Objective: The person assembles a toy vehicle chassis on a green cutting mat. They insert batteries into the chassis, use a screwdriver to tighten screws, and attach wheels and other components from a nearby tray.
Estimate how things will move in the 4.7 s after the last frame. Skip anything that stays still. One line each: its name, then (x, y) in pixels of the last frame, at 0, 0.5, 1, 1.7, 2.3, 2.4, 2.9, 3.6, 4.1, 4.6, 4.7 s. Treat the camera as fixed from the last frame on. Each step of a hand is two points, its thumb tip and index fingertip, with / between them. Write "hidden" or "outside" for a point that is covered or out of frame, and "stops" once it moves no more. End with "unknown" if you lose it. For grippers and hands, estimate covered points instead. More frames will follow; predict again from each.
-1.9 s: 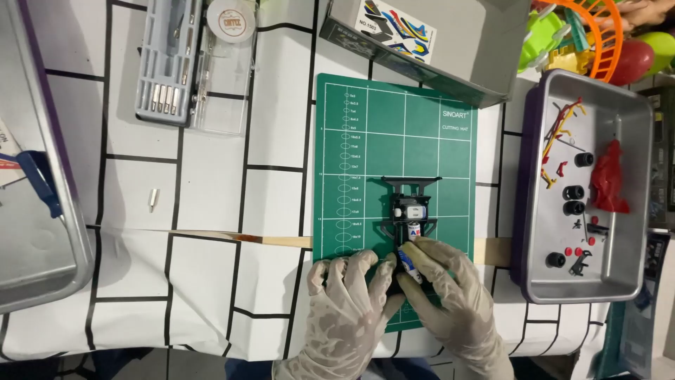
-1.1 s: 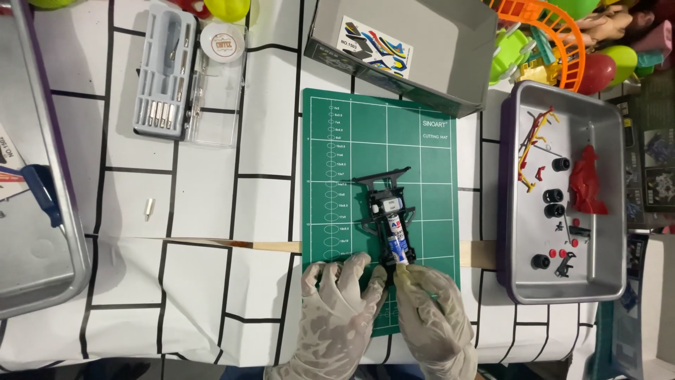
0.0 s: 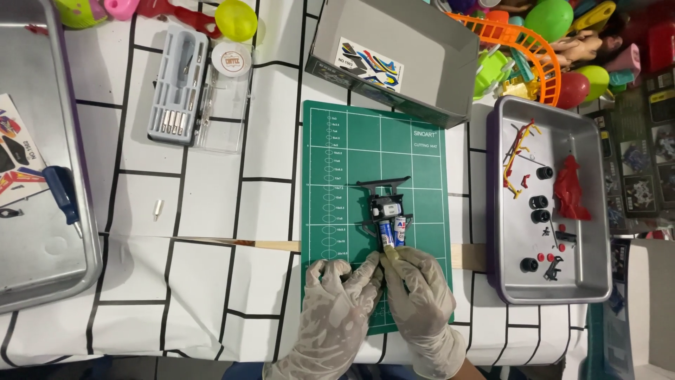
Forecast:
black toy car chassis: (390, 230) (394, 227) (394, 227) (392, 228) (403, 248) (407, 247) (401, 241) (381, 268) (380, 275) (391, 298) (384, 311)
blue and white AA battery: (387, 235) (389, 228) (386, 228) (387, 230) (399, 234) (402, 237) (397, 237) (385, 272) (397, 276) (392, 284) (380, 301)
blue and white AA battery: (400, 230) (404, 225) (406, 228) hidden hidden hidden hidden hidden hidden (416, 301) (405, 317)
left hand: (360, 294)/(344, 269) (393, 292)/(391, 240) (395, 291)/(394, 239) (393, 293)/(390, 247) (398, 265)/(419, 229) (398, 264)/(416, 229) (404, 274)/(401, 231) (391, 276)/(377, 253) (392, 295)/(387, 263) (425, 326)/(407, 303) (414, 328)/(406, 306)
right hand: (385, 257)/(392, 257) (407, 247)/(401, 239) (405, 239)/(403, 209) (403, 244)/(404, 231) (400, 253)/(402, 243) (404, 256)/(407, 245) (394, 271)/(393, 252) (391, 281)/(390, 260) (395, 290)/(395, 269) (560, 304)/(571, 278) (574, 318)/(574, 293)

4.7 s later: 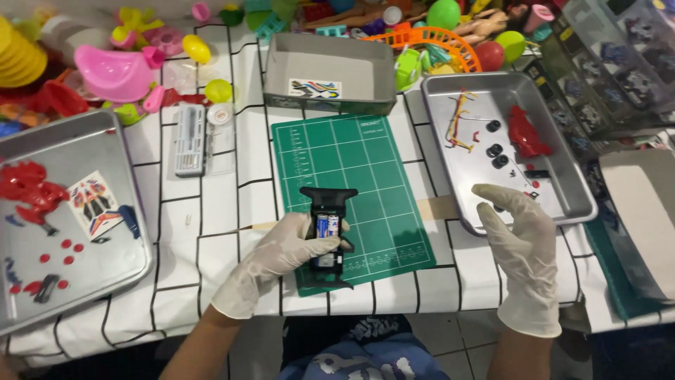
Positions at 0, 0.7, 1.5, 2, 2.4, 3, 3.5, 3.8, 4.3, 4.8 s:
black toy car chassis: (327, 235) (325, 214) (326, 200) (327, 189) (336, 183) (332, 173) (333, 181) stops
blue and white AA battery: (322, 228) (320, 218) (321, 199) (322, 184) (331, 179) (328, 170) (329, 177) stops
blue and white AA battery: (332, 228) (330, 216) (331, 197) (332, 183) (340, 178) (338, 168) (338, 175) stops
blue-handled screwdriver: (131, 223) (128, 214) (90, 203) (400, 148) (386, 171) (384, 181) (381, 180) (382, 172) (383, 172) (383, 166)
left hand: (347, 239)/(348, 233) (45, 240)/(60, 218) unknown
right hand: (473, 205)/(474, 189) (122, 242)/(137, 238) (57, 229)/(79, 213) (374, 141)/(373, 138) (364, 151)/(366, 149) (357, 162)/(365, 158) (354, 161)/(360, 159) (357, 151)/(359, 149) (359, 152)/(361, 151) (362, 147)/(362, 150)

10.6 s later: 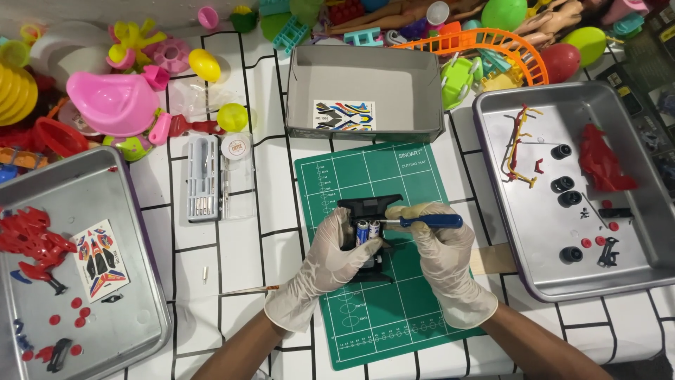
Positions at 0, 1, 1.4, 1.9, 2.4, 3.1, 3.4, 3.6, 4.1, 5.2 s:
black toy car chassis: (367, 237) (368, 237) (369, 237) (364, 246) (363, 245) (359, 260) (363, 242) (361, 248) (366, 255) (356, 262)
blue and white AA battery: (373, 231) (374, 230) (375, 228) (372, 240) (371, 241) (368, 244) (371, 234) hidden hidden hidden
blue-handled screwdriver: (425, 221) (425, 220) (444, 211) (483, 195) (109, 307) (144, 285) stops
left hand: (381, 243)/(373, 215) (378, 239)/(370, 212) (388, 240)/(378, 210) (367, 230)/(372, 218) (367, 231)/(362, 213) (363, 221)/(369, 218) (357, 209)/(360, 212) (356, 208)/(357, 218) (358, 206)/(361, 214) (359, 230)/(362, 226)
right hand: (407, 214)/(404, 210) (409, 214)/(405, 211) (432, 207)/(425, 206) (452, 203)/(468, 190) (106, 338)/(112, 296) (335, 260)/(335, 237) (370, 242)/(373, 219) (367, 250)/(367, 238) (361, 254)/(359, 226) (314, 281)/(303, 264)

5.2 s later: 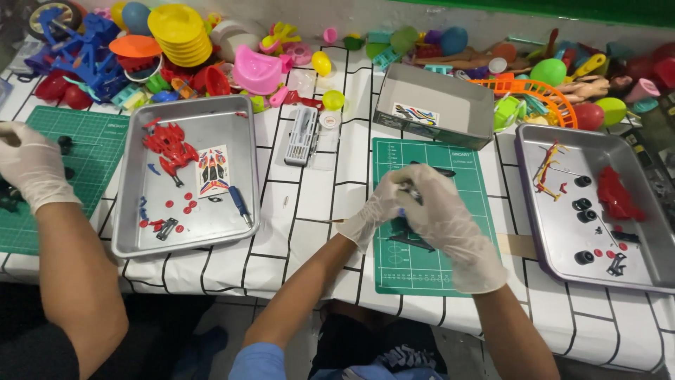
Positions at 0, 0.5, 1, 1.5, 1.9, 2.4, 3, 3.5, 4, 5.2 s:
black toy car chassis: (413, 214) (418, 211) (429, 206) (430, 211) stops
oblong black plastic cover: (625, 237) (625, 237) (625, 237) (625, 237) (625, 237) (625, 237) (625, 237) (625, 237) (634, 235) (478, 235)
left hand: (422, 188)/(425, 187) (413, 183)/(417, 189) (428, 183)/(422, 192) (427, 185)/(424, 196) (424, 191)/(427, 192) (429, 184)/(417, 197) (432, 184)/(427, 197) (426, 182)/(412, 197) (427, 182)/(409, 195) (414, 223)/(418, 208)
right hand: (394, 199)/(389, 185) (211, 216)/(202, 213) (234, 223)/(233, 217) (197, 239)/(192, 220) (333, 348)/(321, 330) (512, 260)/(499, 252) (621, 247)/(621, 232) (614, 251)/(610, 241) (670, 243)/(646, 227) (483, 239)/(480, 226)

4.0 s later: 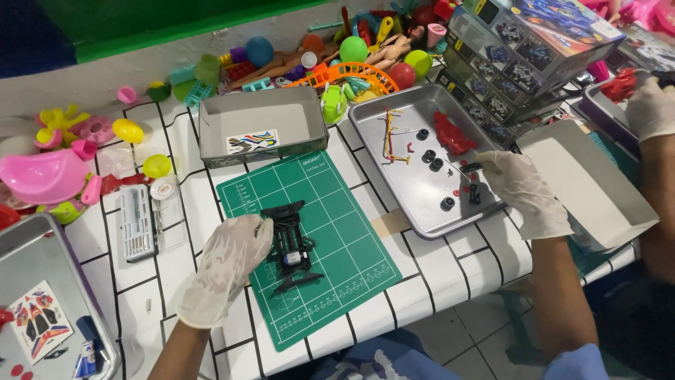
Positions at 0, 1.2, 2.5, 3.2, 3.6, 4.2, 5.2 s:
black toy car chassis: (290, 246) (290, 246) (288, 244) (291, 242) (282, 239) stops
oblong black plastic cover: (471, 167) (350, 236) (349, 240) (349, 240) (349, 240) hidden hidden
tiny black plastic part: (449, 172) (449, 172) (449, 172) (422, 182) (401, 191) (291, 208) (283, 218)
left hand: (268, 220)/(260, 238) (270, 269)/(266, 253) (266, 236)/(273, 222) (292, 214)/(283, 209) (278, 213)/(272, 208) (276, 222)/(272, 210) (272, 221)/(268, 211)
right hand: (489, 168)/(471, 161) (350, 242)/(342, 231) (427, 206)/(421, 193) (454, 166)/(445, 164) (401, 192)/(402, 180) (292, 214)/(294, 207) (286, 225)/(288, 220)

